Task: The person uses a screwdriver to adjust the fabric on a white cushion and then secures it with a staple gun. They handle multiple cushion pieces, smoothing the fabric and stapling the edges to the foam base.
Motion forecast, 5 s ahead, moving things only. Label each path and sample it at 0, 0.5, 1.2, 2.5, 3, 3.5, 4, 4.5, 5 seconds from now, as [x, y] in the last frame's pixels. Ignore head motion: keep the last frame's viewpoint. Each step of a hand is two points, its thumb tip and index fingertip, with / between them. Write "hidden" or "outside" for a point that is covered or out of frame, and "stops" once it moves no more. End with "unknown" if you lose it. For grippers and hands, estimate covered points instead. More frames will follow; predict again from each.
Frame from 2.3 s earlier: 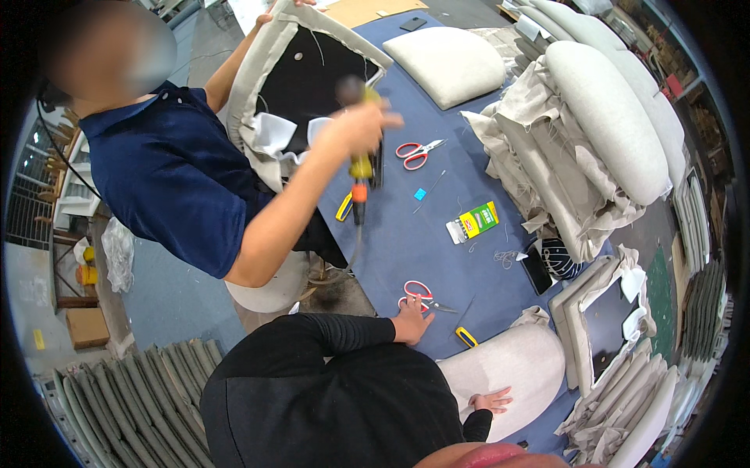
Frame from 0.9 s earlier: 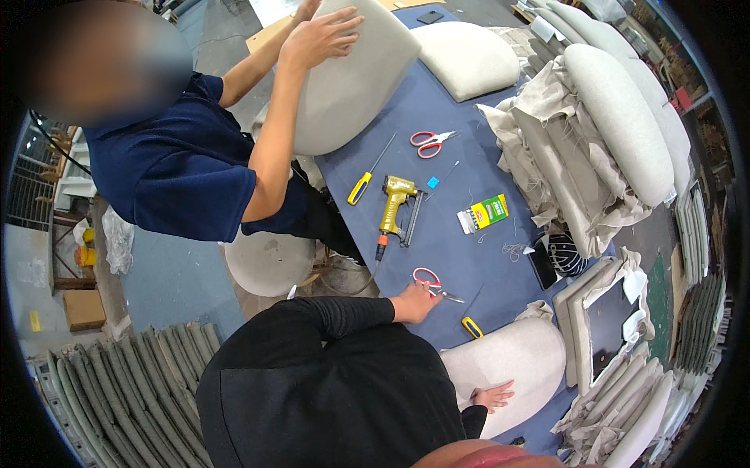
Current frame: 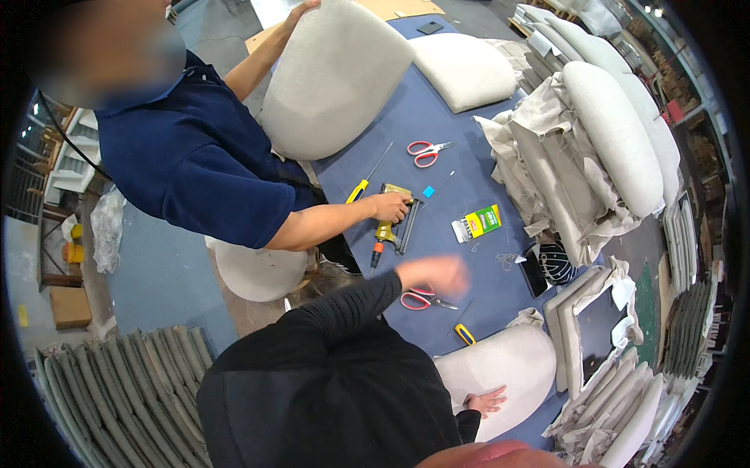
left hand: [458, 278]/[460, 268] [455, 34]/[465, 43] [409, 319]/[433, 294] [418, 320]/[433, 293] [417, 320]/[433, 292] [415, 319]/[433, 291] [414, 321]/[431, 292] [445, 163]/[416, 133] [416, 315]/[436, 281]

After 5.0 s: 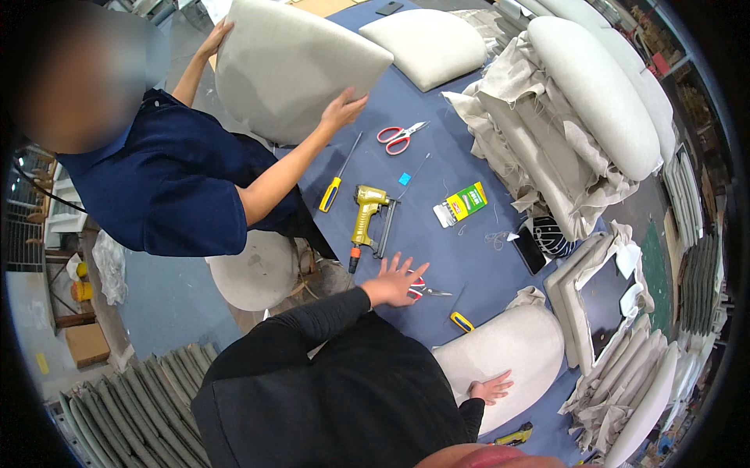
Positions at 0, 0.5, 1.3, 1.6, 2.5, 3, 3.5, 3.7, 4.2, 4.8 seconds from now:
white seat cushion with black base: [295, 70] [295, 70] [295, 70] [313, 114] [329, 151] [293, 105] [291, 71] [282, 51] [294, 68] [336, 99]

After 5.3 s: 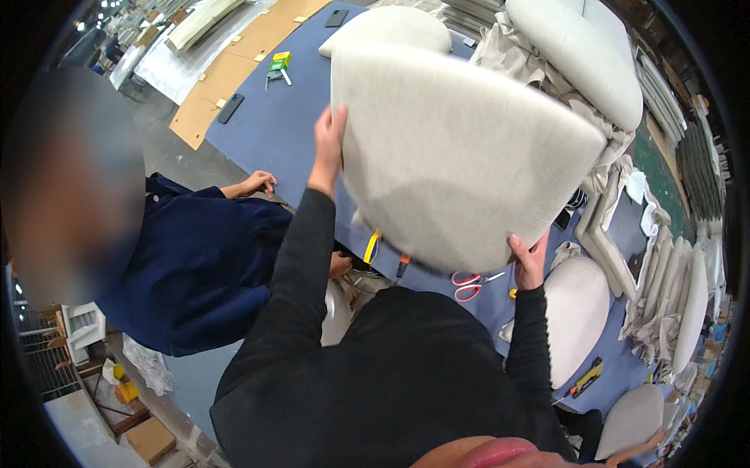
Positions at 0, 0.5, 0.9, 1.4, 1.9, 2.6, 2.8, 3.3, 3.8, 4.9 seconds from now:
yellow pneumatic staple gun: [404, 262] [404, 262] [423, 223] [440, 231] [509, 119] [501, 108] [489, 116] [461, 117] [463, 116] [463, 128]
white seat cushion with black base: [457, 152] [379, 111] [382, 112] [402, 119] [403, 130] [414, 130] [405, 124] [402, 121] [399, 121] [402, 134]
left hand: [344, 105]/[352, 101] [359, 89]/[354, 50] [371, 91]/[359, 55] [400, 101]/[400, 56] [443, 35]/[430, 46] [455, 83]/[474, 45] [444, 56]/[446, 50] [454, 66]/[442, 45] [442, 65]/[441, 48] [461, 70]/[445, 51]
right hand: [508, 234]/[521, 209] [364, 217]/[364, 193] [408, 230]/[426, 220] [425, 222]/[439, 216] [483, 123]/[491, 115] [476, 108]/[488, 97] [464, 120]/[476, 105] [443, 124]/[456, 100] [446, 122]/[461, 101] [445, 131]/[459, 106]

